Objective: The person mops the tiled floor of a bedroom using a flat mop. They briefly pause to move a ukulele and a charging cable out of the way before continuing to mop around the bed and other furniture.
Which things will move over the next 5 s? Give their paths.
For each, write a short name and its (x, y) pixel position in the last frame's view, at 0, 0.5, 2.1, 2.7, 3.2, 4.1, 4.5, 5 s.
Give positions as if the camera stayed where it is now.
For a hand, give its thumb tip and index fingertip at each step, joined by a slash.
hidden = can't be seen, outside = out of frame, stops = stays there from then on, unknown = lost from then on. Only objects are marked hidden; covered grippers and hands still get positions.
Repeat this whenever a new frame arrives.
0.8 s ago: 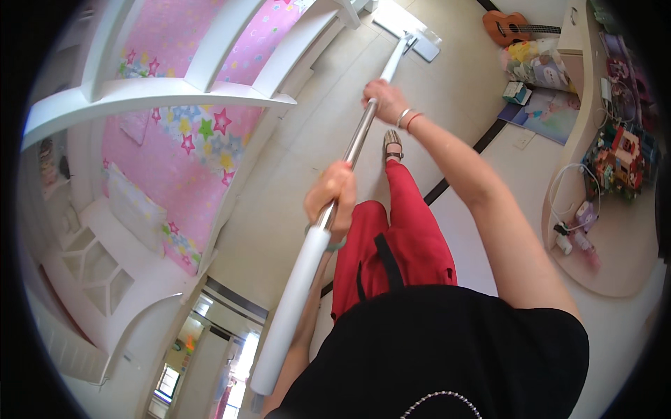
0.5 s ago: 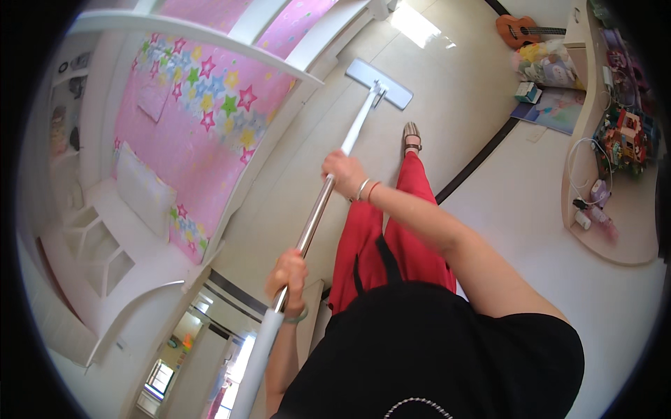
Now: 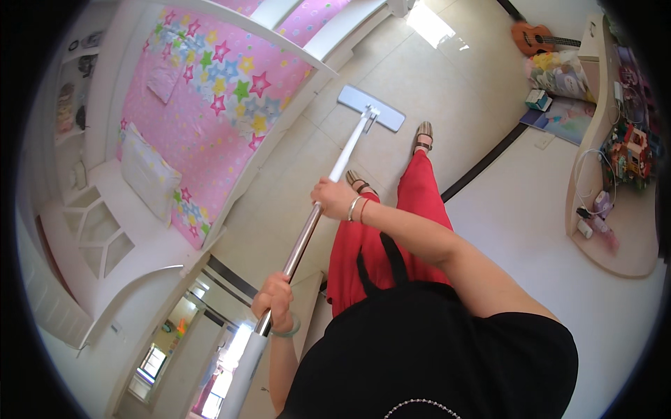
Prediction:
flat mop with white and steel handle: (318, 207) (455, 65) (450, 157) (459, 178) (309, 237) (487, 171) (452, 207) (368, 258)
left hand: (278, 297)/(278, 307) (449, 86)/(445, 102) (438, 207)/(432, 223) (448, 231)/(435, 243) (268, 309)/(262, 319) (482, 217)/(474, 227) (428, 262)/(420, 272) (335, 315)/(318, 317)
right hand: (320, 207)/(319, 204) (437, 68)/(439, 69) (427, 147)/(433, 149) (443, 161)/(446, 163) (304, 219)/(308, 220) (469, 151)/(469, 152) (434, 183)/(435, 185) (365, 227)/(367, 234)

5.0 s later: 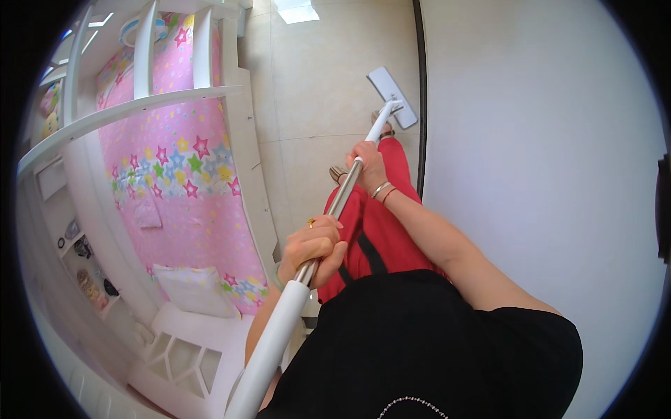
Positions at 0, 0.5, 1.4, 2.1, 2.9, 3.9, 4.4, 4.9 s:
flat mop with white and steel handle: (355, 168) (291, 196) (364, 177) (275, 257) (298, 301) (303, 308) (290, 275) (280, 122)
left hand: (345, 243)/(323, 258) (282, 283)/(263, 303) (376, 265)/(346, 282) (284, 328)/(287, 340) (301, 368)/(306, 372) (300, 372)/(305, 378) (286, 347)/(290, 354) (274, 182)/(277, 199)
right hand: (348, 156)/(355, 160) (279, 191)/(287, 191) (349, 168)/(358, 170) (286, 241)/(285, 240) (313, 283)/(310, 283) (316, 293)/(313, 292) (306, 259)/(303, 259) (289, 109)/(290, 110)

